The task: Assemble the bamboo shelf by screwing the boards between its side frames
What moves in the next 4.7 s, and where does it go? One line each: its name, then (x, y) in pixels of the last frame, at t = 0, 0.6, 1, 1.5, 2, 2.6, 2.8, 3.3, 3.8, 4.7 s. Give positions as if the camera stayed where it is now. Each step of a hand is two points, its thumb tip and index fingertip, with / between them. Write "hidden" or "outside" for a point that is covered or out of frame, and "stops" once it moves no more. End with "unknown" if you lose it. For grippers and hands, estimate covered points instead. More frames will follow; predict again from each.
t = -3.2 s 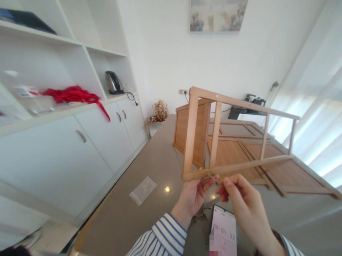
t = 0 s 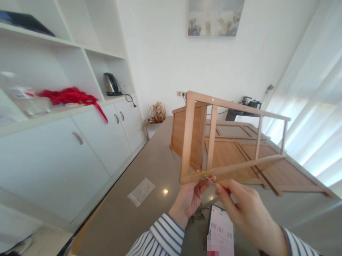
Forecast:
small metal hex key: (211, 180) (212, 180) (210, 179) (209, 181) (208, 184) (206, 186) (206, 185) (205, 180) (207, 184) (206, 185)
left hand: (203, 175)/(203, 175) (203, 176)/(204, 175) (202, 175)/(204, 174) (198, 172)/(198, 177) (198, 171)/(198, 178) (194, 168)/(199, 181) (195, 169)/(200, 182) (198, 170)/(206, 177) (197, 171)/(202, 178) (196, 172)/(199, 181)
right hand: (219, 190)/(217, 196) (223, 187)/(216, 181) (228, 199)/(216, 186) (224, 198)/(215, 191) (219, 197)/(213, 199) (208, 183)/(209, 194) (209, 183)/(209, 193) (211, 186)/(207, 188) (222, 204)/(212, 195) (213, 191)/(213, 202)

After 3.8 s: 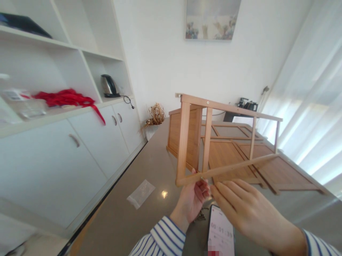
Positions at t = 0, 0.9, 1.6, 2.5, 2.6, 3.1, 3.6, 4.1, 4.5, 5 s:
left hand: (197, 171)/(202, 178) (196, 172)/(199, 181) (196, 173)/(199, 184) (197, 173)/(199, 183) (197, 173)/(198, 183) (197, 173)/(199, 183) (195, 172)/(200, 187) (196, 173)/(200, 184) (197, 173)/(199, 181) (196, 174)/(199, 181)
right hand: (222, 203)/(212, 194) (213, 191)/(213, 201) (212, 186)/(212, 201) (215, 198)/(213, 192) (215, 198)/(213, 193) (213, 195)/(209, 197) (207, 186)/(206, 200) (209, 187)/(207, 195) (211, 188)/(206, 190) (207, 179)/(206, 184)

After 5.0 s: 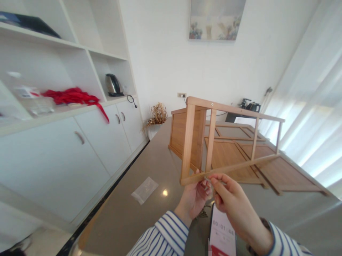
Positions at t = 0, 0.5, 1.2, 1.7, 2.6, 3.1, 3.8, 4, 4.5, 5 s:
small metal hex key: (208, 180) (209, 185) (210, 185) (211, 183) (212, 183) (211, 183) (210, 184) (208, 184) (208, 187) (210, 183)
right hand: (211, 176)/(209, 182) (213, 195)/(206, 187) (216, 193)/(218, 198) (216, 183)/(219, 200) (224, 195)/(217, 190) (226, 196)/(219, 194) (214, 189)/(215, 199) (211, 184)/(210, 193) (213, 193)/(213, 195) (218, 200)/(213, 191)

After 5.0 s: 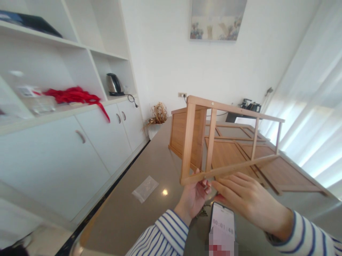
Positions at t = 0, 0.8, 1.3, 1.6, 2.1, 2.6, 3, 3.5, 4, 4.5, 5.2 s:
right hand: (218, 198)/(213, 190) (216, 181)/(219, 199) (218, 186)/(216, 187) (220, 192)/(219, 190) (225, 195)/(219, 194) (211, 188)/(214, 200) (214, 187)/(211, 193) (218, 202)/(212, 195) (220, 195)/(220, 197) (218, 183)/(218, 196) (220, 195)/(219, 194)

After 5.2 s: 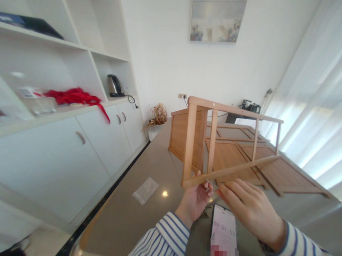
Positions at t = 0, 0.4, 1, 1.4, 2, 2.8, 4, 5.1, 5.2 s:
bamboo side frame with attached board: (213, 141) (213, 141) (213, 141) (214, 141) (213, 142) (213, 142) (203, 143) (182, 153) (183, 154)
small metal hex key: (213, 185) (211, 183) (210, 186) (213, 185) (214, 185) hidden (250, 205) stops
left hand: (201, 175)/(203, 182) (200, 172)/(204, 183) (201, 173)/(206, 184) (202, 175)/(204, 182) (202, 175)/(203, 182) (205, 177)/(202, 180) (198, 177)/(194, 178) (159, 156)/(165, 161) (163, 155)/(167, 163)
right hand: (222, 197)/(221, 196) (217, 191)/(214, 191) (216, 195)/(209, 190) (221, 199)/(216, 193) (220, 188)/(219, 202) (245, 200)/(243, 204) (255, 162)/(255, 158) (249, 154)/(251, 162) (249, 156)/(250, 164)

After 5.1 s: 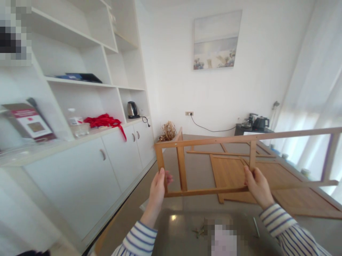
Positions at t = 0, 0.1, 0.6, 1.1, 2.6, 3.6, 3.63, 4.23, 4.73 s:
bamboo side frame with attached board: (182, 168) (183, 168) (183, 169) (184, 175) (183, 177) (179, 179) stops
left hand: (162, 170)/(167, 175) (166, 169)/(169, 177) (167, 168)/(169, 177) (167, 173)/(169, 182) (215, 202)/(214, 196) (217, 201)/(217, 204) (217, 201)/(217, 204) (222, 196)/(218, 197) (221, 195)/(219, 196)
right hand: (244, 169)/(249, 177) (244, 171)/(248, 179) (244, 181)/(245, 188) (246, 186)/(247, 193) (279, 209)/(275, 204) (257, 191)/(268, 198) (257, 190)/(268, 197) (261, 193)/(264, 192) (260, 178)/(266, 187)

